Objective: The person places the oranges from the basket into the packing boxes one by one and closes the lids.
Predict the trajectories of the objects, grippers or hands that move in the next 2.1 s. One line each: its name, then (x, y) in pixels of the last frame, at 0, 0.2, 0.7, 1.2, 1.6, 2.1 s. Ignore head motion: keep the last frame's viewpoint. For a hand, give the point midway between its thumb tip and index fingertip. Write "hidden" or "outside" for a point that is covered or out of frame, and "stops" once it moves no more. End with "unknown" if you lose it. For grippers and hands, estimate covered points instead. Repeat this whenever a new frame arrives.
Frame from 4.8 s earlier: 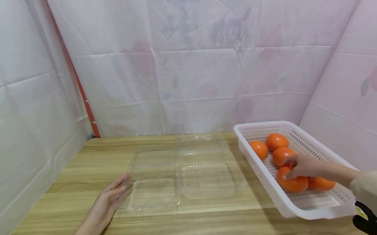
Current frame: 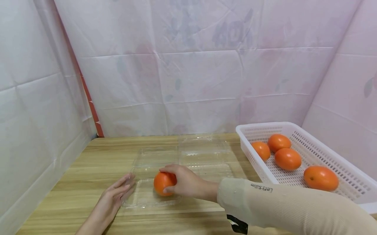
right hand: (166, 183) (168, 181) (181, 186) (204, 168) (224, 153) unknown

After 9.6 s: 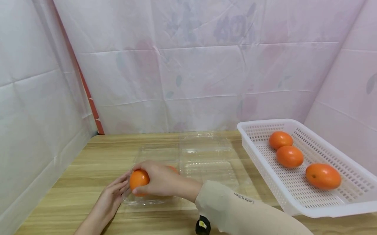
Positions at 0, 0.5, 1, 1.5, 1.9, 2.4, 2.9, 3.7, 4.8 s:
right hand: (135, 184) (132, 189) (134, 186) (138, 184) (150, 181) (160, 180) (162, 170) (161, 147) (171, 143)

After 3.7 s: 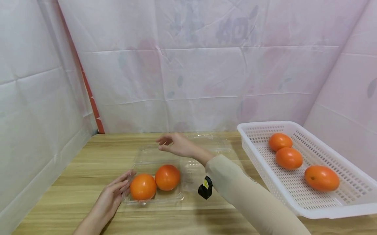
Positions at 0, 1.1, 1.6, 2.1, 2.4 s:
right hand: (161, 147) (172, 143) (172, 145) (174, 138) unknown

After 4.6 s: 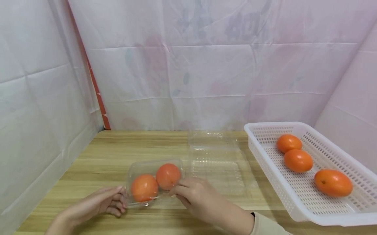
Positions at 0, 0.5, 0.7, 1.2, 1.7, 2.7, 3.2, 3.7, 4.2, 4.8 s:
clear plastic clamshell box: (156, 182) (156, 181) (156, 182) (155, 181) (154, 181) (148, 177) stops
left hand: (127, 199) (129, 202) (129, 202) (128, 203) (126, 205) (125, 198) (128, 209) (130, 206) (171, 204) (201, 192)
right hand: (177, 198) (181, 201) (186, 196) (191, 205) (181, 199) (172, 196) (176, 203) (196, 204) (214, 192) (224, 186)

